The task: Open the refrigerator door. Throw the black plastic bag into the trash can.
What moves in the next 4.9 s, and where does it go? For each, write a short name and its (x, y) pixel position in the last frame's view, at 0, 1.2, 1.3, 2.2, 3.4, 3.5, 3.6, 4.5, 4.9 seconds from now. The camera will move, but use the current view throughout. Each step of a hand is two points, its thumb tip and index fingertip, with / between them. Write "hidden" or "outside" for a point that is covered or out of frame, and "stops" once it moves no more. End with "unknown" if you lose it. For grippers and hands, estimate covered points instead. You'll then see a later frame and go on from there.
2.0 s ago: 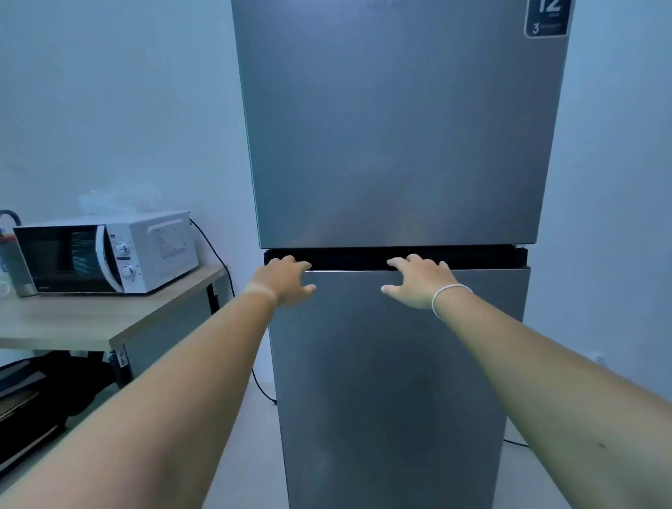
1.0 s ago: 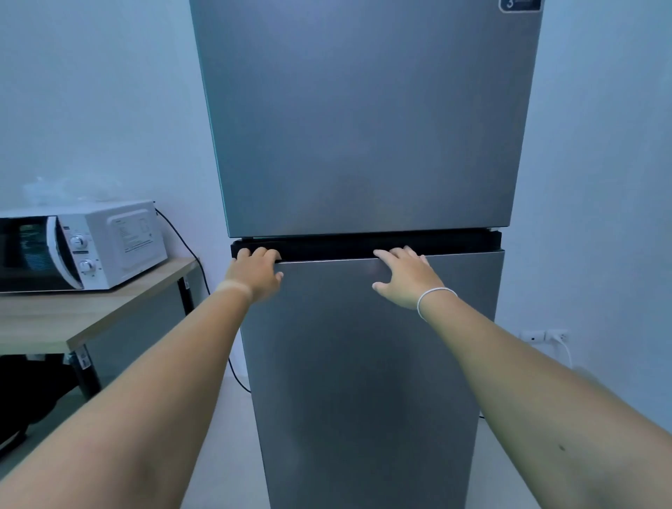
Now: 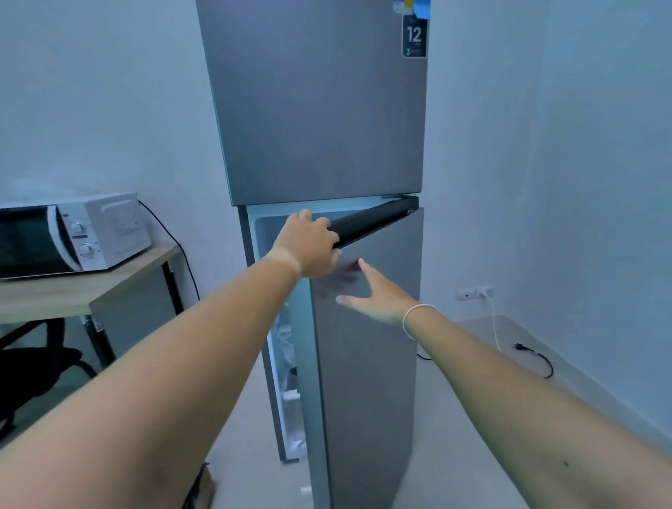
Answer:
lower refrigerator door: (362, 362) (463, 398) (472, 400) (492, 389) (501, 340) (498, 339) (501, 341) (502, 341) (495, 343)
left hand: (341, 243)/(334, 236) (544, 273)/(531, 243) (528, 279)/(520, 230) (404, 301)/(397, 258) (331, 294)/(327, 273) (322, 288)/(318, 267) (317, 281)/(313, 260) (297, 275)/(295, 253) (294, 283)/(292, 262)
right hand: (335, 297)/(359, 258) (518, 351)/(540, 336) (534, 350)/(561, 332) (520, 319)/(551, 280) (405, 270)/(416, 254) (403, 269)/(413, 253) (403, 270)/(413, 250) (404, 268)/(416, 250) (381, 273)/(386, 251)

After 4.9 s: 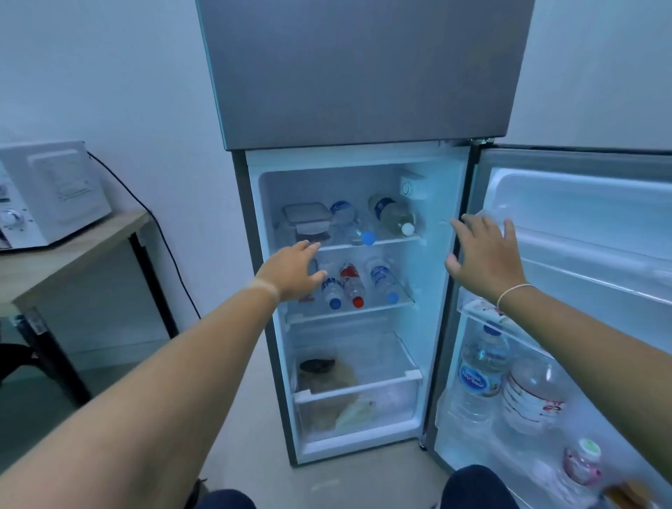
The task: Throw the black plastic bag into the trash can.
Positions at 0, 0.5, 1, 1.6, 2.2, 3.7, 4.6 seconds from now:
small folded black plastic bag: (317, 366) (317, 366) (317, 366) (322, 363) (319, 371) (239, 412) outside
left hand: (325, 271)/(317, 239) (321, 302)/(313, 274) (326, 337)/(317, 317) (321, 363)/(314, 357) (311, 369)/(305, 365) (215, 407)/(215, 407) outside
right hand: (453, 256)/(457, 223) (409, 291)/(411, 263) (367, 340)/(369, 316) (337, 368)/(339, 353) (328, 367)/(330, 363) (254, 398)/(248, 392) (157, 482)/(152, 484)

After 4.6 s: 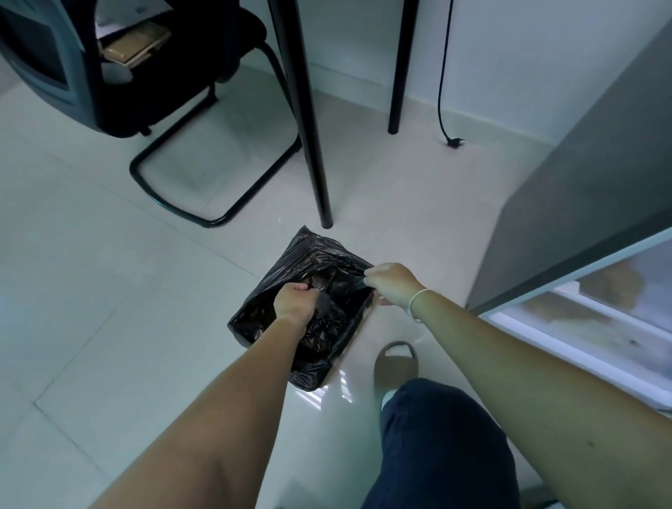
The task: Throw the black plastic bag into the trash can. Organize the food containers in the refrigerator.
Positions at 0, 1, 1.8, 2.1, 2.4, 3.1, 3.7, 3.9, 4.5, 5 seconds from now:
left hand: (317, 290)/(311, 288) outside unknown
right hand: (366, 278)/(359, 272) outside unknown

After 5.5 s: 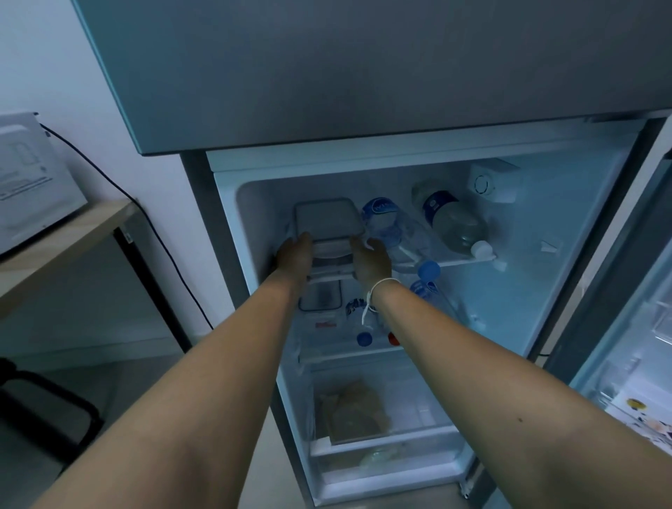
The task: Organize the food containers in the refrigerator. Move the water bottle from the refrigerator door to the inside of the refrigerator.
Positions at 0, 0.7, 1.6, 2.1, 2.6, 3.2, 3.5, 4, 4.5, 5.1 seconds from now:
clear food container with gray-rimmed lid: (330, 230) (341, 264) (372, 328) (367, 352) (350, 312) (328, 283) (323, 279) stops
left hand: (307, 235)/(302, 239) (313, 272)/(305, 273) (341, 350)/(336, 341) (337, 373)/(332, 361) (321, 321)/(317, 318) (308, 300)/(315, 301) (303, 294)/(313, 293) (309, 299)/(321, 300) (353, 315)/(364, 317) (481, 377)/(492, 374)
right hand: (352, 236)/(357, 241) (368, 272)/(369, 270) (398, 360)/(410, 342) (391, 384)/(400, 361) (374, 327)/(380, 316) (348, 288)/(355, 285) (346, 279)/(350, 280) (356, 295)/(359, 299) (429, 330)/(423, 327) (569, 419)/(559, 392)

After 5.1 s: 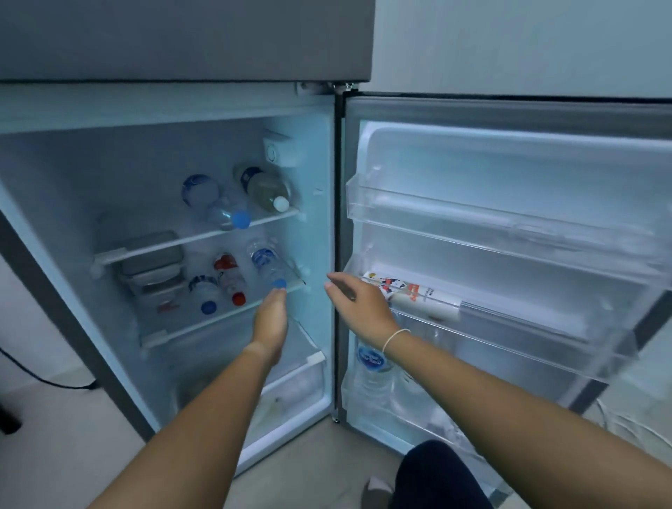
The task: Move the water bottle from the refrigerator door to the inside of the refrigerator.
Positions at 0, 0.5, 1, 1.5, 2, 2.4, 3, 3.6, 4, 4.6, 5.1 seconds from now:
lower refrigerator door: (494, 289) (494, 289) (495, 277) (488, 276) (491, 280) (491, 275) (487, 282) (462, 285) (382, 256) stops
large water bottle with dark blue cap: (373, 362) (373, 362) (379, 358) (374, 357) (365, 370) (361, 373) (337, 383) (283, 402) (241, 351) (175, 311) (141, 265)
left hand: (282, 289)/(292, 286) (353, 308)/(344, 298) (399, 310)/(394, 295) (387, 323)/(379, 327) (350, 362)/(358, 333) (349, 371)/(362, 343) (347, 391)/(323, 359) (279, 412)/(284, 420) (217, 377)/(230, 382) (144, 332)/(160, 337) (120, 264)/(143, 280)
right hand: (324, 287)/(324, 278) (391, 299)/(390, 269) (396, 294)/(386, 278) (395, 295)/(385, 280) (396, 294)/(385, 280) (395, 293)/(385, 279) (397, 292)/(385, 280) (390, 293)/(382, 276) (250, 316)/(258, 336) (144, 283)/(159, 294) (100, 233)/(122, 251)

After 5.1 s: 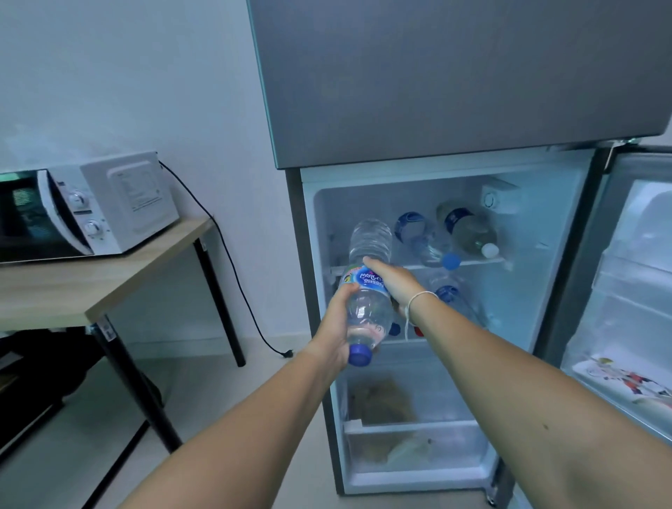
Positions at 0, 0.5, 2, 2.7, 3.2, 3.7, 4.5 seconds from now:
large water bottle with dark blue cap: (368, 285) (356, 259) (357, 245) (382, 237) (411, 235) (414, 235) (423, 252)
large water bottle with light blue cap: (424, 239) (424, 239) (424, 239) (424, 234) (442, 231) (447, 233) (466, 251)
left hand: (367, 287)/(378, 302) (352, 257)/(368, 274) (362, 256)/(362, 264) (389, 252)/(378, 240) (421, 249)/(411, 238) (425, 259)/(400, 242) (513, 352)/(492, 329)
right hand: (357, 259)/(361, 273) (362, 258)/(357, 257) (375, 249)/(379, 247) (431, 250)/(435, 228) (446, 238)/(468, 227) (460, 256)/(467, 248) (577, 446)/(572, 413)

